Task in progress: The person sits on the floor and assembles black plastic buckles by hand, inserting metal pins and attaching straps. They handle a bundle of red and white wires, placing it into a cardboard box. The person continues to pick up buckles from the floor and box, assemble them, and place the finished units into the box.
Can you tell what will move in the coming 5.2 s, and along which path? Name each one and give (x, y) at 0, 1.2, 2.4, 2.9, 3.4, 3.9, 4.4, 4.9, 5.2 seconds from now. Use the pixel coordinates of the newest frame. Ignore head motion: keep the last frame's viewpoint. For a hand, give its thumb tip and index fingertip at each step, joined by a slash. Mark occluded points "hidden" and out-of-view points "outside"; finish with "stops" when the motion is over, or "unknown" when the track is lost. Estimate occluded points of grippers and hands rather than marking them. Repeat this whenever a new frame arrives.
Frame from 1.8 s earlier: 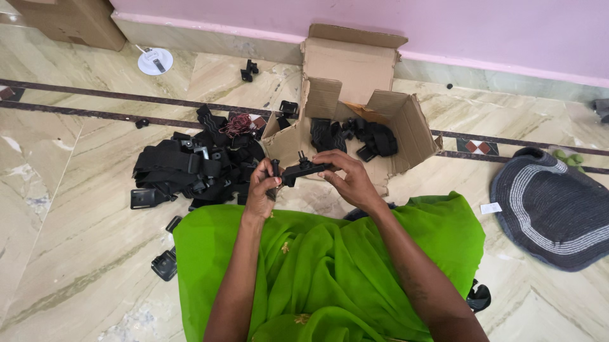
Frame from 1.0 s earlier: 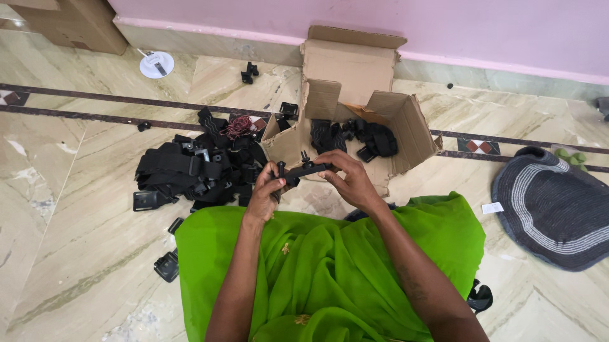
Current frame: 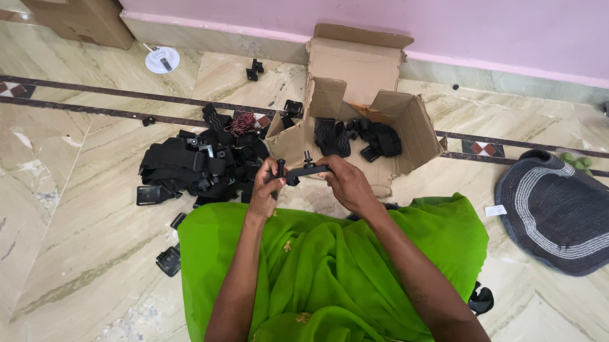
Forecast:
black plastic mount with thumb screws: (304, 171) (308, 198) hidden hidden hidden hidden hidden hidden hidden
red and white wire bundle: (244, 123) (244, 123) (244, 123) (244, 123) (244, 123) (259, 123) (249, 114) (324, 154) (330, 171)
black strap piece: hidden hidden hidden (288, 182) (254, 159) hidden hidden hidden hidden
left hand: (283, 181)/(274, 173) (259, 163)/(268, 168) (285, 193)/(281, 181) (312, 206)/(310, 200) (263, 163)/(258, 148) (266, 139)/(265, 117) (251, 126)/(242, 111) (323, 169)/(316, 149) (324, 185)/(314, 161)
right hand: (321, 175)/(322, 164) (329, 178)/(330, 187) (341, 190)/(338, 180) (342, 194)/(336, 178) (356, 147)/(351, 134) (360, 168)/(361, 145) (346, 189)/(339, 173) (328, 168)/(326, 152) (325, 176)/(325, 161)

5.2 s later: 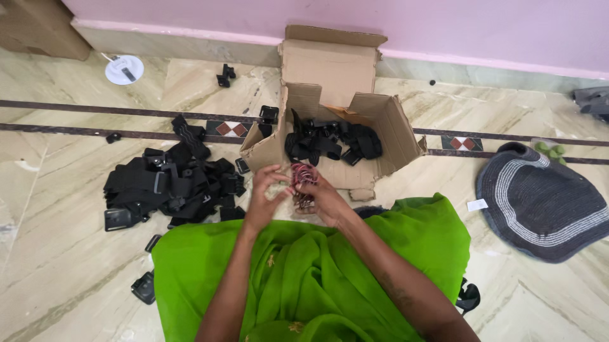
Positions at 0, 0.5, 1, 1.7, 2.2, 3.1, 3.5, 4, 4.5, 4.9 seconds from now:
red and white wire bundle: (304, 182) (240, 157) (234, 161) (254, 178) (225, 165) (238, 167) (248, 170) (242, 172) (260, 169) (245, 154)
left hand: (299, 197)/(287, 172) (269, 176)/(274, 169) (264, 176)/(260, 170) (296, 203)/(295, 196) (256, 186)/(262, 185) (267, 185)/(268, 181) (276, 189)/(265, 184) (262, 185)/(256, 181) (286, 200)/(281, 180) (259, 180)/(253, 169)
right hand: (300, 187)/(300, 171) (302, 179)/(309, 165) (283, 202)/(286, 197) (313, 166)/(313, 167) (289, 189)/(287, 179) (274, 200)/(280, 199) (276, 196)/(282, 195) (270, 214)/(278, 208) (298, 177)/(293, 157) (288, 215)/(278, 212)

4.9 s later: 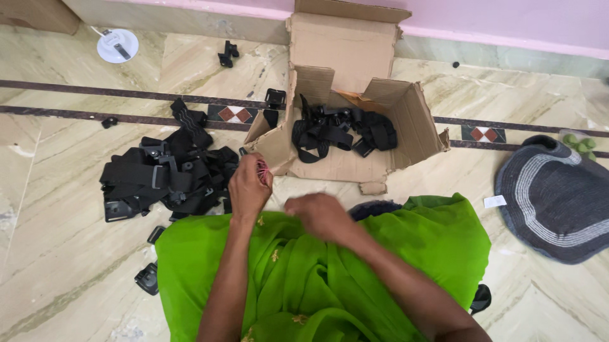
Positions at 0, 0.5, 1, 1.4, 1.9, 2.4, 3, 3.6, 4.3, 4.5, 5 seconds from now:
red and white wire bundle: (261, 172) (304, 206) (272, 182) (296, 177) (270, 175) (290, 198) (273, 190) (262, 170) (309, 208) (254, 173) (272, 175)
left hand: (268, 172)/(261, 161) (307, 217)/(310, 206) (273, 180)/(271, 168) (299, 180)/(292, 159) (277, 173)/(270, 160) (294, 215)/(305, 187) (276, 207)/(268, 164) (269, 176)/(259, 161) (312, 207)/(317, 204) (250, 167)/(252, 167) (264, 167)/(267, 168)
right hand: (298, 211)/(288, 208) (337, 157)/(333, 151) (282, 204)/(284, 172) (298, 190)/(301, 167) (296, 203)/(284, 177) (316, 183)/(305, 176) (302, 185)/(291, 177) (292, 218)/(281, 218) (332, 160)/(325, 157) (354, 142)/(349, 142) (309, 183)/(305, 148)

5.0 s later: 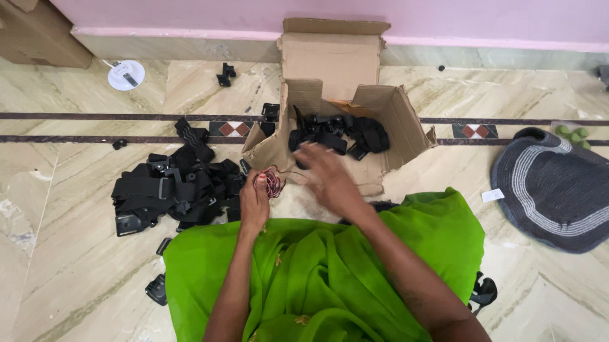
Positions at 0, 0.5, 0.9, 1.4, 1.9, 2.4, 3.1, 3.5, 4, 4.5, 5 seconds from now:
red and white wire bundle: (270, 181) (264, 182) (276, 184) (300, 210) (285, 213) (264, 190) (292, 172) (290, 184) (291, 195) (274, 172) (276, 175)
left hand: (262, 174)/(266, 176) (247, 174)/(263, 176) (267, 175)/(267, 178) (291, 194)/(293, 188) (270, 188)/(279, 199) (236, 176)/(250, 186) (290, 187)/(282, 169) (277, 190)/(282, 176) (284, 198)/(291, 183) (263, 179)/(275, 172) (266, 180)/(274, 176)
right hand: (305, 186)/(298, 153) (296, 199)/(277, 179) (289, 218)/(283, 209) (296, 196)/(293, 193) (287, 183)/(284, 183) (267, 220)/(264, 203) (297, 186)/(296, 197) (305, 178)/(303, 177) (298, 172)/(294, 179) (294, 182)/(289, 175) (291, 183)/(291, 178)

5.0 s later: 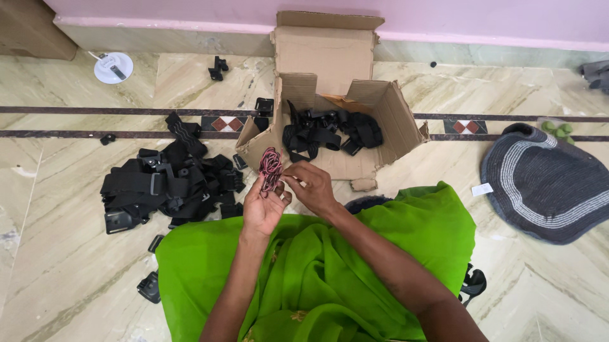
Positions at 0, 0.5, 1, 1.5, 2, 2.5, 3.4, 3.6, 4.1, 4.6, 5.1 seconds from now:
left hand: (260, 175)/(268, 171) (262, 177)/(274, 170) (267, 176)/(275, 172) (272, 177)/(275, 176) (268, 176)/(267, 162) (264, 173)/(267, 162) (274, 178)/(265, 177) (275, 176)/(264, 178) (280, 179)/(269, 181) (279, 179)/(272, 183) (268, 176)/(261, 180)

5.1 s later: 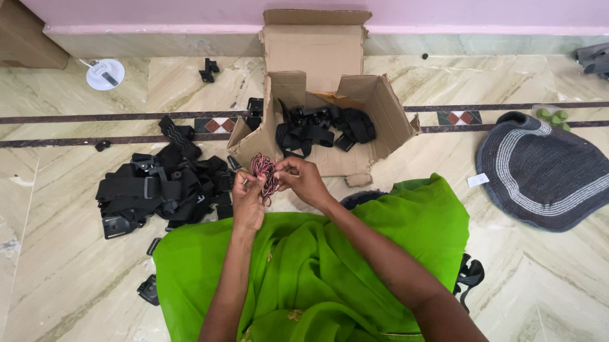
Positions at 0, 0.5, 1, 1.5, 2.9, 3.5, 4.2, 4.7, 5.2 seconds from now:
red and white wire bundle: (264, 175) (273, 175) (286, 164) (351, 133) stops
flat black plastic buckle: hidden hidden hidden hidden (283, 172) (279, 176) (330, 126) hidden hidden
left hand: (260, 176)/(253, 181) (272, 182)/(263, 182) (258, 187)/(265, 181) (230, 171)/(229, 151) (270, 174)/(273, 167) (268, 172)/(272, 173) (182, 143)/(187, 146) (243, 106)/(238, 84) (261, 135)/(260, 121)
right hand: (277, 174)/(276, 171) (290, 168)/(291, 168) (285, 182)/(272, 160) (298, 189)/(293, 166) (290, 166)/(281, 162) (288, 173)/(283, 165) (329, 142)/(325, 127) (301, 207)/(292, 197) (300, 207)/(291, 197)

